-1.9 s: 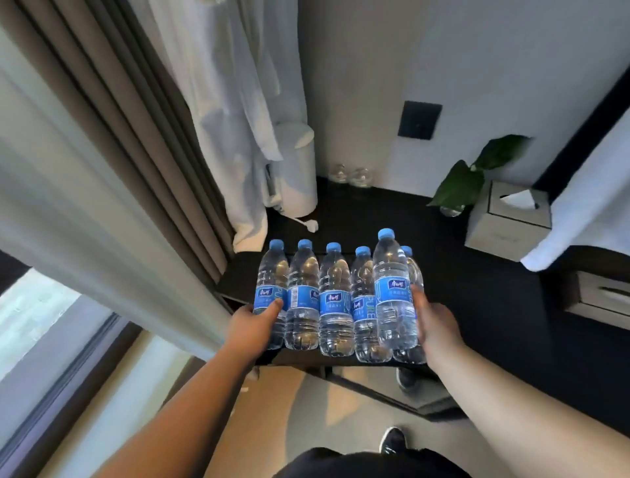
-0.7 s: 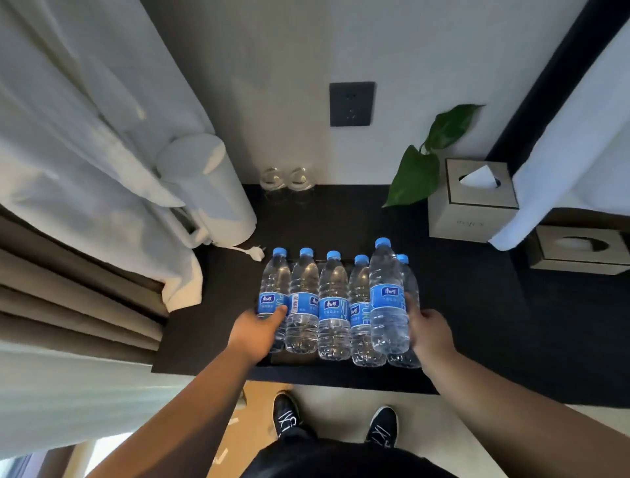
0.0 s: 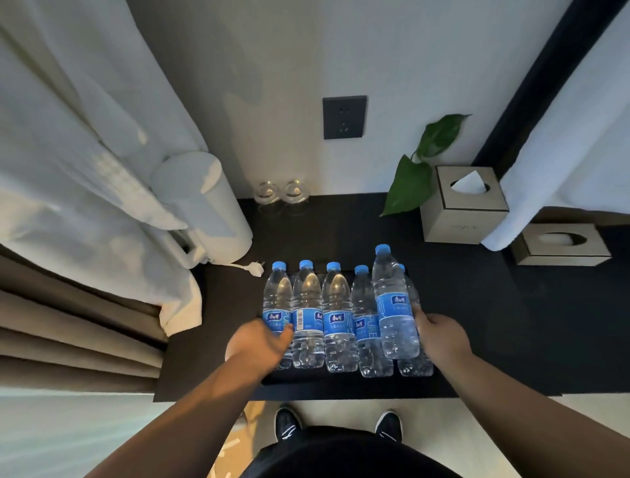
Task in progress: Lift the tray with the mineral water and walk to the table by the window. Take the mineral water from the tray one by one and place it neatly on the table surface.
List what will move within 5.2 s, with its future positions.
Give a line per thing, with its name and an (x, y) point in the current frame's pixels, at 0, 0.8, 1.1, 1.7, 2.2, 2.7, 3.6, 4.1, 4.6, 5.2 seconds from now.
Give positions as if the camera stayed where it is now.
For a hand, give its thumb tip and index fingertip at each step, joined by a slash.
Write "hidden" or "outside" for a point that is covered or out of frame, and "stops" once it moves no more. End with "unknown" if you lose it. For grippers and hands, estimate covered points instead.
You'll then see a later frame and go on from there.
black tray: (325, 373) (284, 335) stops
blue-capped water bottle: (278, 313) (278, 313) (276, 317) (274, 319) (273, 302) (278, 248) (318, 179) (321, 176) (319, 169) (319, 169)
blue-capped water bottle: (394, 304) (391, 304) (392, 308) (387, 306) (379, 281) (356, 230) (344, 176) stops
left hand: (288, 323)/(268, 343) (289, 285)/(275, 295) (286, 265)/(272, 281) (279, 263)/(265, 276) (280, 254)/(265, 257) (281, 221)/(265, 222) (320, 157)/(312, 156) (324, 153)/(314, 145) (326, 195)/(319, 186) (312, 278)/(301, 275)
right hand: (412, 306)/(414, 337) (372, 262)/(387, 271) (372, 251)/(386, 269) (356, 244)/(375, 256) (343, 227)/(364, 234) (347, 200)/(366, 203) (338, 151)/(348, 152) (348, 158)/(349, 148) (343, 208)/(352, 193) (358, 277)/(366, 258)

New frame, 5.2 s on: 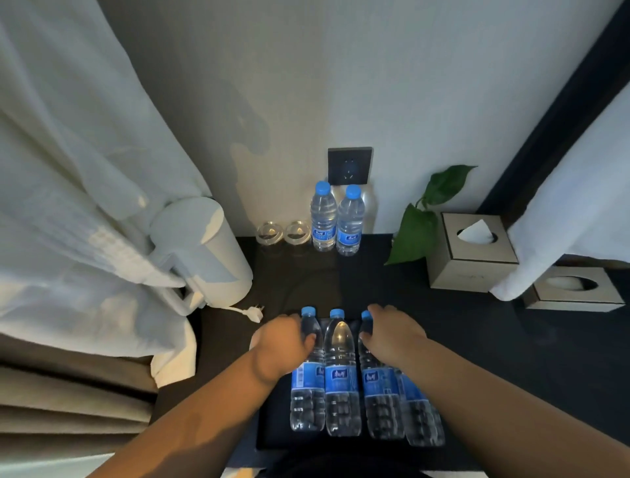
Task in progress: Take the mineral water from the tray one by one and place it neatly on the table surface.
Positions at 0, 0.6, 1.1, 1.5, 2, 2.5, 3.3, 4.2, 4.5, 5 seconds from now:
blue-capped water bottle: (308, 373) (309, 373) (308, 376) (309, 370) (310, 333) (312, 263) (324, 239) (328, 238) stops
blue-capped water bottle: (341, 375) (343, 377) (345, 381) (347, 381) (345, 342) (356, 260) (375, 231) (377, 222) (377, 212) (377, 212)
left hand: (313, 329)/(302, 324) (318, 312)/(301, 321) (317, 314)/(303, 323) (315, 305)/(297, 321) (317, 296)/(302, 296) (316, 232)/(304, 234) (330, 205)/(319, 210) (334, 212)/(318, 205) (324, 224)/(304, 217) (354, 299)/(338, 302)
right hand: (362, 328)/(369, 305) (328, 312)/(347, 313) (327, 313)/(344, 320) (329, 315)/(350, 330) (334, 297)/(360, 304) (356, 235)/(364, 232) (374, 197)/(379, 192) (383, 198)/(388, 176) (372, 236)/(372, 224) (396, 311)/(407, 309)

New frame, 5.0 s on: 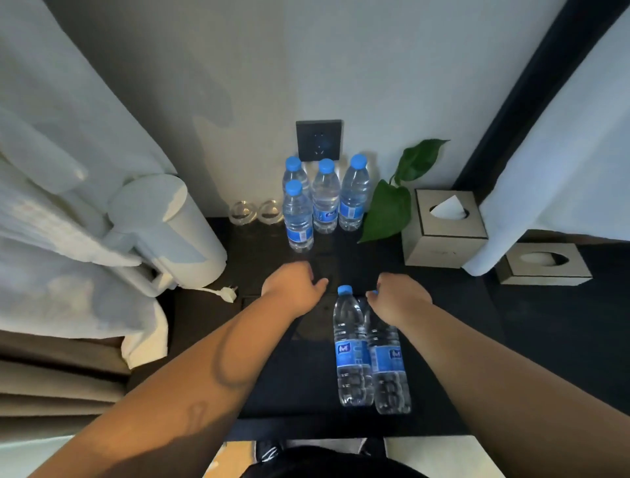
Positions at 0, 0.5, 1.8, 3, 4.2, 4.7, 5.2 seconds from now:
blue-capped water bottle: (351, 348) (348, 351) (327, 292) (330, 223) stops
blue-capped water bottle: (326, 197) (326, 197) (326, 197) (326, 197) (326, 197) (323, 181) (322, 183)
blue-capped water bottle: (387, 355) (383, 357) (362, 295) (357, 225) (356, 217) stops
left hand: (326, 277)/(311, 281) (354, 289)/(336, 301) (333, 243)/(313, 251) (333, 192)/(320, 191) (285, 169)/(273, 160) (290, 162)/(287, 144) (301, 171)/(297, 166)
right hand: (368, 289)/(380, 286) (361, 295)/(380, 301) (353, 242)/(374, 244) (349, 184)/(363, 188) (331, 172)/(339, 162) (327, 164)/(332, 163) (319, 169)/(330, 164)

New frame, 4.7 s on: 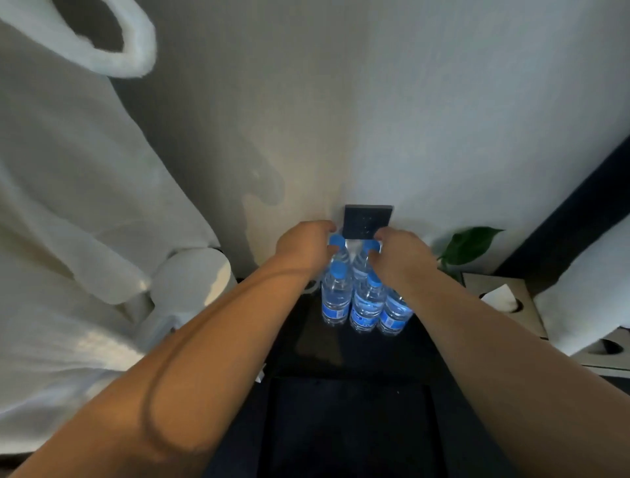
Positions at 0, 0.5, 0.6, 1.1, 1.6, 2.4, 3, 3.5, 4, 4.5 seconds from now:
left hand: (335, 241)/(333, 222) (344, 249)/(340, 243) (341, 250)/(339, 242) (341, 252)/(342, 245) (343, 251)/(342, 244) (346, 249)/(340, 239) (346, 252)/(340, 244) (347, 240)/(334, 232) (383, 289)/(373, 278) (386, 293)/(368, 286)
right hand: (375, 247)/(378, 244) (363, 249)/(375, 245) (363, 247)/(377, 242) (331, 279)/(341, 275) (324, 288)/(343, 284) (364, 252)/(371, 244) (362, 252)/(369, 243) (364, 253)/(371, 244) (366, 251)/(365, 238) (365, 250)/(368, 238)

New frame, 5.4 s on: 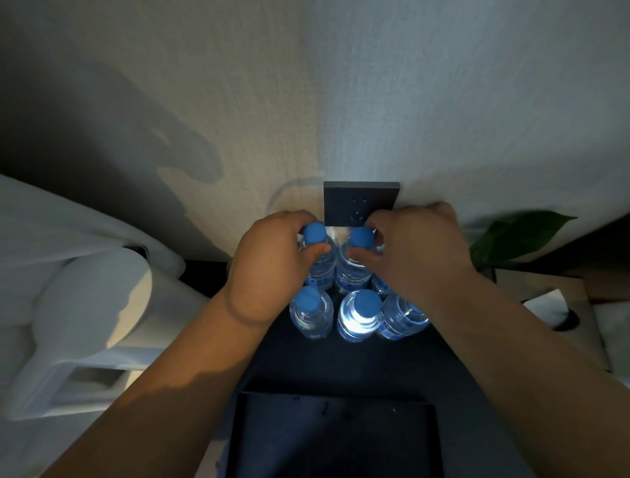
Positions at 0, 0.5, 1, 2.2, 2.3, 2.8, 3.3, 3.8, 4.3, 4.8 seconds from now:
blue-capped water bottle: hidden hidden hidden (395, 262) (401, 261) (409, 258) stops
blue-capped water bottle: (360, 315) (360, 315) (360, 315) (360, 315) (360, 315) (377, 308) (370, 316) (370, 316) (370, 313) (366, 310)
left hand: (327, 242)/(319, 229) (326, 243)/(320, 227) (326, 242)/(321, 227) (331, 238)/(317, 215) (339, 235)/(321, 209) (428, 315)/(396, 291) (367, 271)/(352, 273) (358, 268)/(344, 287) (384, 297)/(353, 297) (393, 313)/(357, 301)
right hand: (346, 241)/(371, 233) (356, 244)/(367, 232) (357, 236)/(373, 226) (383, 238)/(394, 223) (403, 240)/(406, 229) (413, 247)/(407, 222) (399, 243)/(416, 226) (401, 243)/(412, 228) (404, 245)/(407, 225) (403, 245)/(407, 224)

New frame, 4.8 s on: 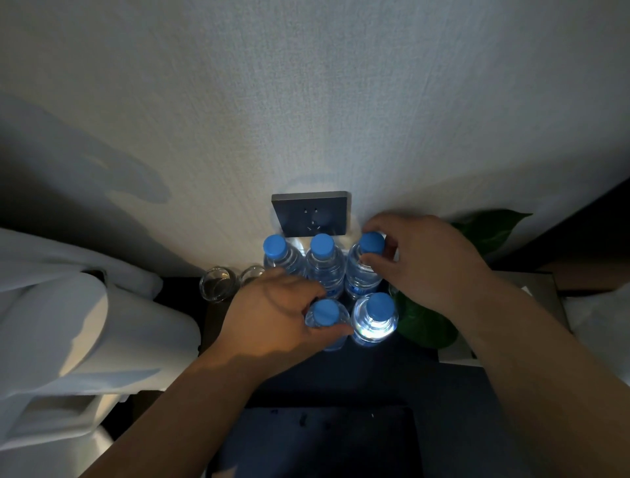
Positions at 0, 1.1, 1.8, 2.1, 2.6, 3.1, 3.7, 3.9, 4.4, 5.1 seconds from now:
blue-capped water bottle: (327, 321) (327, 322) (326, 336) (324, 340) (324, 338) (323, 335) (324, 334) (321, 330) (323, 328) (323, 324)
left hand: (350, 324)/(318, 312) (349, 333)/(312, 309) (293, 331)/(289, 302) (270, 323)/(270, 310) (269, 319)/(265, 304) (261, 309)/(267, 288) (280, 300)/(273, 286) (265, 302)/(271, 285) (274, 294)/(269, 281) (278, 291)/(273, 270)
right hand: (362, 253)/(366, 231) (356, 252)/(375, 235) (319, 299)/(330, 284) (317, 324)/(323, 301) (318, 315)/(331, 295) (333, 305)/(323, 290) (321, 306)/(329, 284) (322, 300)/(327, 286) (318, 300)/(324, 280) (323, 296)/(328, 269)

